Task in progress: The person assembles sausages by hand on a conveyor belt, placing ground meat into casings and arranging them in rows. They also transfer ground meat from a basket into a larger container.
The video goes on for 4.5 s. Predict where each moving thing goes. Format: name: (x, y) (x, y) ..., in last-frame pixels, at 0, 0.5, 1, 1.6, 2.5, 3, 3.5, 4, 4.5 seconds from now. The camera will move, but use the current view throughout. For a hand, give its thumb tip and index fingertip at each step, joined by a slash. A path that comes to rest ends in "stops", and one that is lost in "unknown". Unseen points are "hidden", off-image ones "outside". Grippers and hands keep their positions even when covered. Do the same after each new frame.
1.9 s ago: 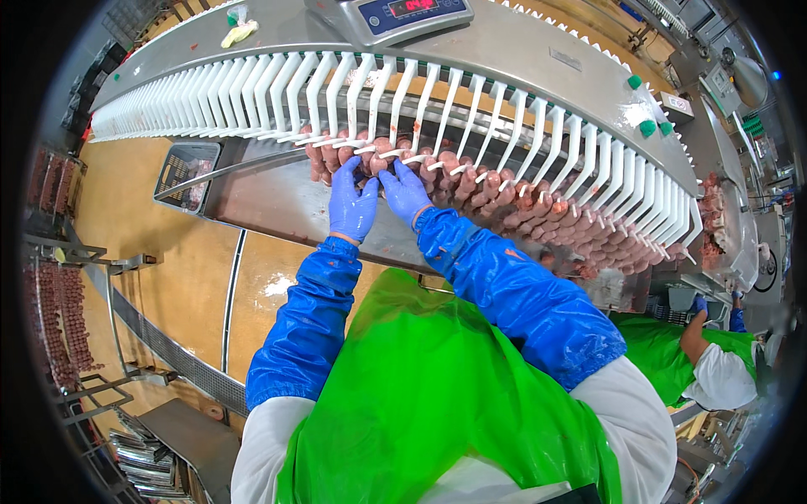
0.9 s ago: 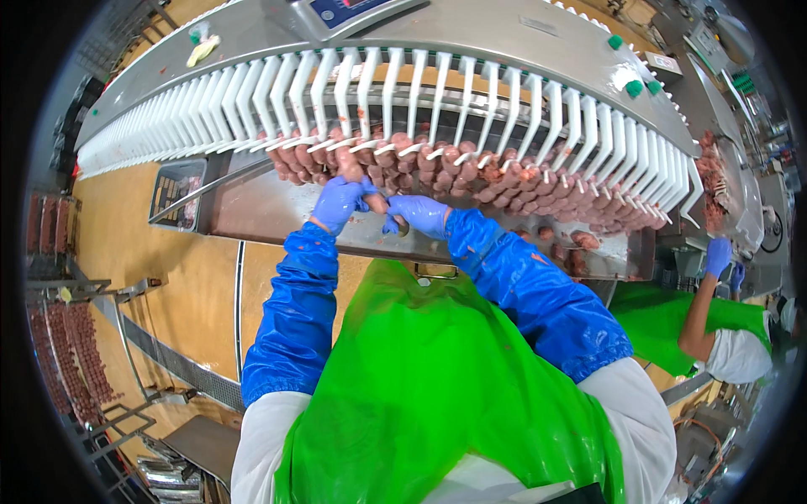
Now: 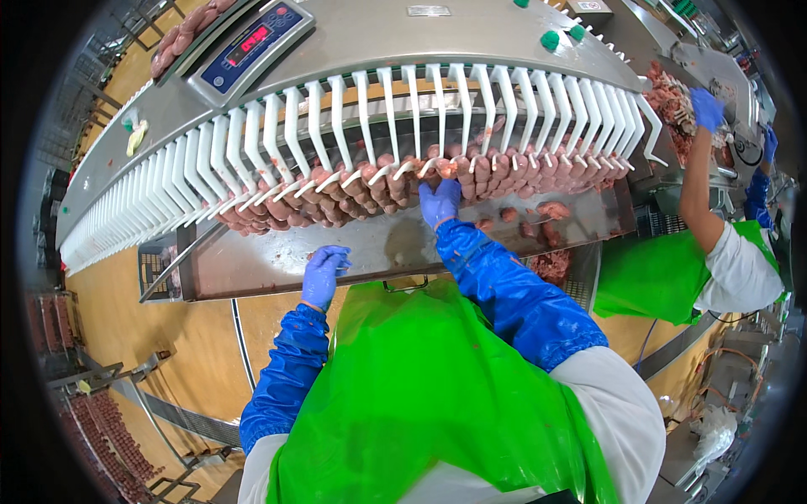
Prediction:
string of pink sausage links with a burst end: (435, 174) (405, 217) (421, 221) (452, 241) (471, 238) (464, 245) (456, 237) (466, 230) (463, 235)
left hand: (337, 255)/(343, 251) (412, 250)/(417, 240) (408, 189)/(413, 182) (410, 254)/(399, 242) (456, 239)/(454, 229) (471, 262)/(468, 249) (442, 241)/(431, 256) (445, 239)/(438, 255) (448, 255)/(437, 270)
right hand: (422, 182)/(435, 165) (398, 283)/(408, 280) (434, 265)/(440, 257) (476, 257)/(479, 245) (483, 245)/(474, 254) (474, 229)/(464, 212) (482, 238)/(488, 236) (486, 214)/(489, 210) (494, 203)/(496, 203)

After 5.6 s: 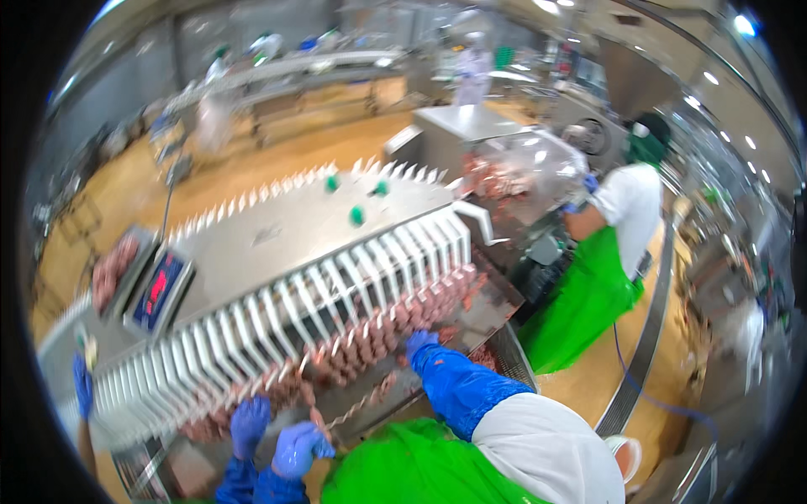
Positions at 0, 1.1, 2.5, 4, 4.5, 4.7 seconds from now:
string of pink sausage links with a burst end: (353, 411) (348, 435) (305, 422) (390, 385) (382, 391) (346, 398)
left hand: (324, 428)/(327, 444) (325, 441)/(329, 447) (315, 443)/(297, 424) (306, 393)/(308, 389) (374, 408)/(374, 402) (340, 406)/(345, 416)
right hand: (408, 351)/(412, 342) (330, 383)/(322, 374) (315, 379)/(317, 370) (460, 358)/(457, 352) (371, 401)/(360, 392) (350, 384)/(337, 368)

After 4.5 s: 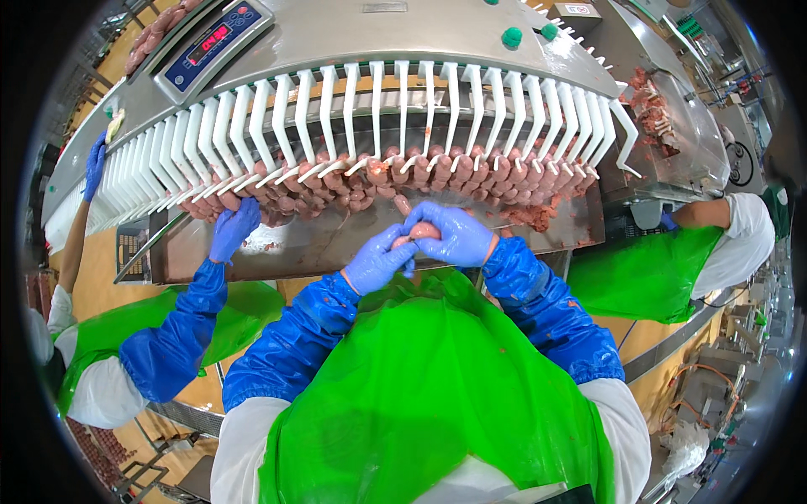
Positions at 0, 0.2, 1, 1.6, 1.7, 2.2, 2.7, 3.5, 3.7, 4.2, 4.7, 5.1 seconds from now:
string of pink sausage links with a burst end: (420, 232) (380, 223) (384, 195) (377, 203) (371, 198) (394, 191) (414, 195) (410, 177) (410, 177) hidden hidden hidden
string of plump sausage links: hidden hidden hidden hidden hidden hidden hidden hidden hidden hidden (614, 185) (530, 216)
left hand: (416, 255)/(417, 247) (378, 236)/(378, 248) (371, 241)/(359, 233) (364, 250)/(354, 244) (355, 245)/(348, 239) (366, 239)/(362, 232) (367, 187)/(364, 175) (332, 167)/(342, 161) (312, 211)/(314, 207) (360, 235)/(355, 224) (616, 214)/(615, 205) (532, 224)/(528, 235)
right hand: (418, 246)/(410, 229) (402, 215)/(396, 190) (381, 191)/(356, 194) (384, 170)/(354, 192) (366, 169)/(344, 183) (383, 186)/(360, 190) (400, 196)/(390, 202) (535, 248)/(527, 246) (564, 229)/(559, 222) (531, 202)/(528, 193) (628, 190)/(611, 190) (534, 216)/(534, 211)

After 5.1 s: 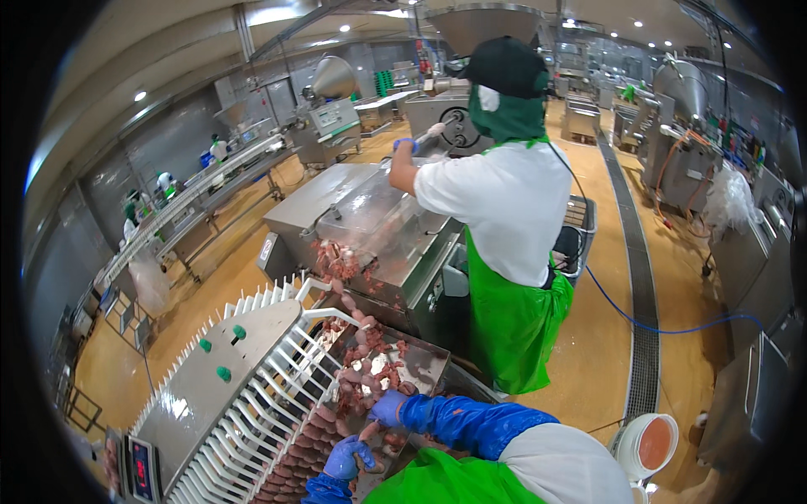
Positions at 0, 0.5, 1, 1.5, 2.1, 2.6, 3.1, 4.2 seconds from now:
string of plump sausage links: (367, 432) (348, 454) (343, 453) (412, 414) (405, 396) (349, 409) (352, 415) (346, 448)
left hand: (360, 444)/(367, 452) (334, 464)/(345, 473) (350, 464)/(364, 459) (404, 444)/(397, 434) (362, 434)/(356, 427) (355, 419)/(364, 414) (349, 424)/(358, 423) (346, 461)/(341, 456)
right hand: (379, 421)/(378, 416) (378, 413)/(376, 407) (386, 418)/(374, 404) (435, 386)/(445, 385) (470, 339)/(478, 338) (363, 419)/(349, 403) (364, 417)/(345, 408) (366, 436)/(355, 435)

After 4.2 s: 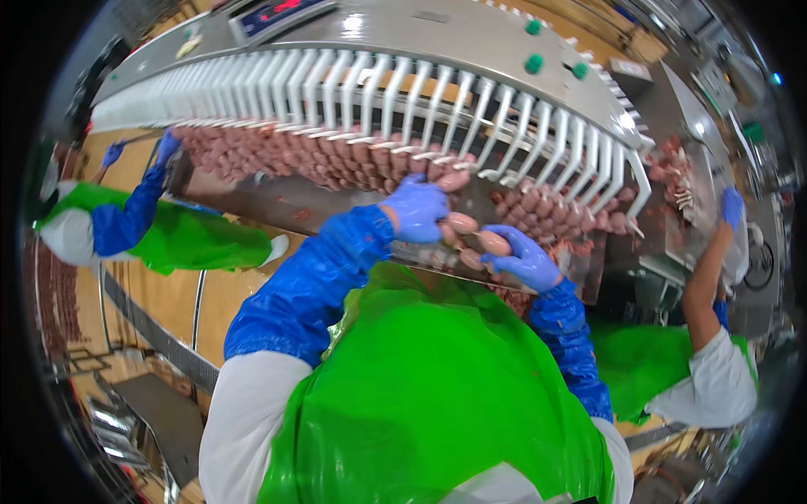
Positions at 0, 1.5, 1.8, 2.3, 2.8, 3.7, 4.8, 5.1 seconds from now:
string of plump sausage links: (464, 227) (465, 263) (481, 248) (530, 269) (480, 215) (474, 214) (482, 216) (482, 216)
pile of ground meat scraps: hidden (537, 261) (537, 261) (537, 261) (537, 261) (537, 261) (549, 267) (560, 269)
left hand: (442, 229)/(444, 219) (460, 222)/(462, 221) (452, 196)/(455, 193) (532, 282)/(537, 269) (492, 224)/(476, 237) (482, 252)/(467, 242) (497, 258)/(491, 243) (508, 267)/(504, 261)
right hand: (495, 256)/(486, 235) (494, 294)/(495, 287) (552, 289)/(553, 283) (532, 273)/(532, 262) (511, 209)/(511, 200) (499, 210)/(483, 205) (556, 269)/(564, 263) (521, 270)/(522, 267)

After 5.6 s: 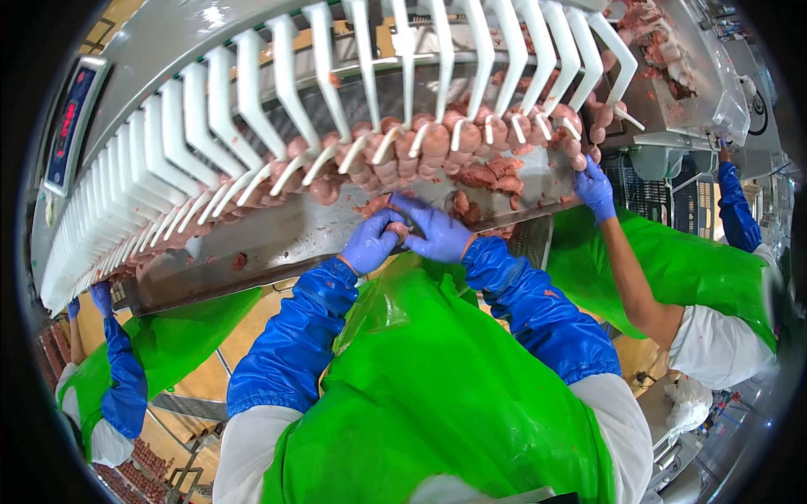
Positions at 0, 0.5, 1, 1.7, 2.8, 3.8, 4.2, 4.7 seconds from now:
scrap of sausage casing: (397, 229) hidden hidden outside stops
pile of ground meat scraps: (489, 179) (489, 179) (489, 179) (489, 179) hidden (486, 191) (523, 190) (451, 196)
left hand: (399, 231)/(400, 228) (378, 255)/(385, 242) (341, 241)/(339, 218) (301, 233)/(299, 223) (403, 216)/(393, 206) (440, 204)/(427, 185) (523, 213)/(522, 167) (452, 183)/(470, 194)
right hand: (403, 230)/(403, 213) (355, 237)/(352, 246) unknown

